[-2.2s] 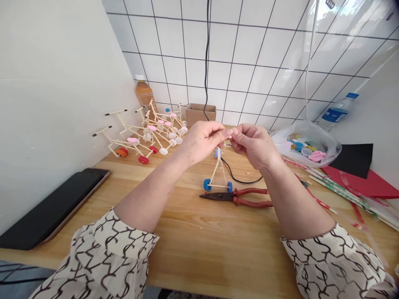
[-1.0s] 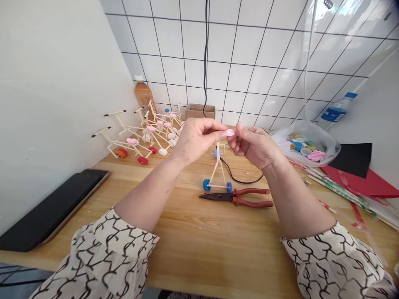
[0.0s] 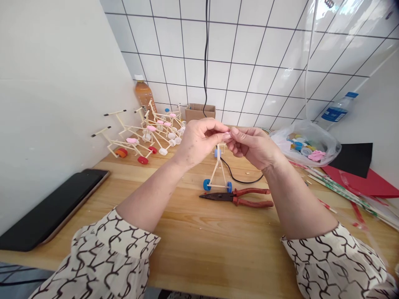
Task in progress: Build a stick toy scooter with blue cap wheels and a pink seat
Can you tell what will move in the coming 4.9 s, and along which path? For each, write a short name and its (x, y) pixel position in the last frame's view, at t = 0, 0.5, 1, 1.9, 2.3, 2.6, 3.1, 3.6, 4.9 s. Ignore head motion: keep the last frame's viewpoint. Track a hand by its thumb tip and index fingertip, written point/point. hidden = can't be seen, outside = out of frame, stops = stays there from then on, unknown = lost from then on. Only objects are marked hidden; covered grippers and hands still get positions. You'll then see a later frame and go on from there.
right hand: (230, 130)/(228, 142) (231, 129)/(232, 139) (230, 132)/(234, 141) (230, 134)/(229, 142) (231, 136)/(231, 142) (228, 137)/(230, 143) (235, 133)/(234, 143) stops

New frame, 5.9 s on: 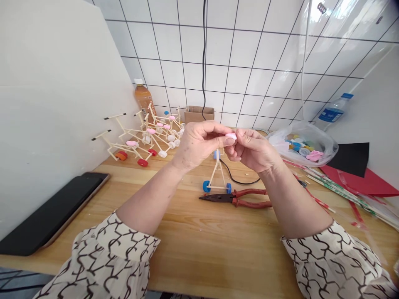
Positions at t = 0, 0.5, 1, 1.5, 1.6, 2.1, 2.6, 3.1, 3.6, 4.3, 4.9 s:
left hand: (239, 140)/(236, 138) (234, 134)/(238, 135) (231, 132)/(231, 132) (227, 131)/(227, 134) (227, 128)/(229, 128) (230, 134)/(230, 134) (233, 135)/(232, 134) (231, 133)/(231, 133) (230, 132)/(229, 133) (227, 128)/(228, 132) (231, 133)/(231, 129)
right hand: (237, 132)/(233, 145) (233, 137)/(232, 146) (230, 134)/(230, 144) (226, 134)/(228, 142) (227, 133)/(229, 142) stops

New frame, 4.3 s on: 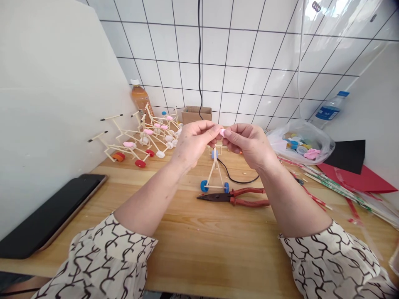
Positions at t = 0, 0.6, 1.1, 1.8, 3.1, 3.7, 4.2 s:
left hand: (223, 128)/(224, 131) (227, 132)/(227, 129) (228, 133)/(227, 132) (228, 135)/(228, 132) (227, 134)/(229, 131) (230, 136)/(231, 133) (230, 138)/(229, 133)
right hand: (222, 131)/(225, 139) (225, 132)/(226, 141) (224, 132)/(224, 141) (224, 133)/(226, 140) (229, 127)/(224, 138) (224, 130)/(225, 141) (224, 130)/(225, 141)

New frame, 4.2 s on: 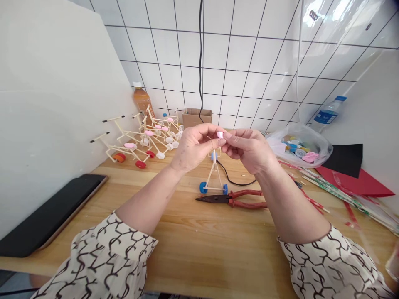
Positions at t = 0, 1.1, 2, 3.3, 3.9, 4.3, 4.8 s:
small pink clay piece: (220, 135) (219, 143) (219, 141) (220, 140) (218, 141) (219, 146) (219, 144)
left hand: (229, 141)/(228, 136) (222, 146)/(226, 142) (220, 141)/(222, 141) (219, 141)/(223, 138) (218, 141)/(222, 140) stops
right hand: (223, 133)/(224, 144) (221, 148)/(222, 152) (218, 139)/(221, 149) (223, 147)/(218, 149) (221, 141)/(220, 151) (224, 144)/(223, 153) (221, 145)/(219, 154)

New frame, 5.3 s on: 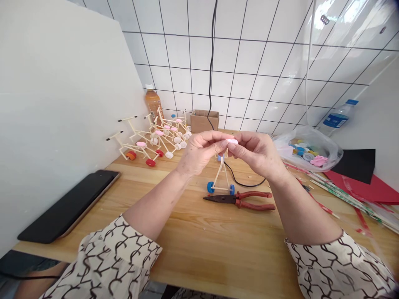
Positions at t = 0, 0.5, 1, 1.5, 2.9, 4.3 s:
small pink clay piece: (232, 142) (230, 141) (230, 141) (229, 143) (241, 169) (237, 171)
left hand: (230, 143)/(235, 140) (229, 141)/(232, 139) (228, 141)/(231, 139) (228, 142)/(233, 139) (250, 172)/(247, 173) (237, 173)/(242, 170)
right hand: (227, 145)/(225, 151) (226, 145)/(224, 153) (225, 146)/(222, 150) (233, 141)/(231, 152) (243, 170)/(241, 181) (238, 170)/(237, 178)

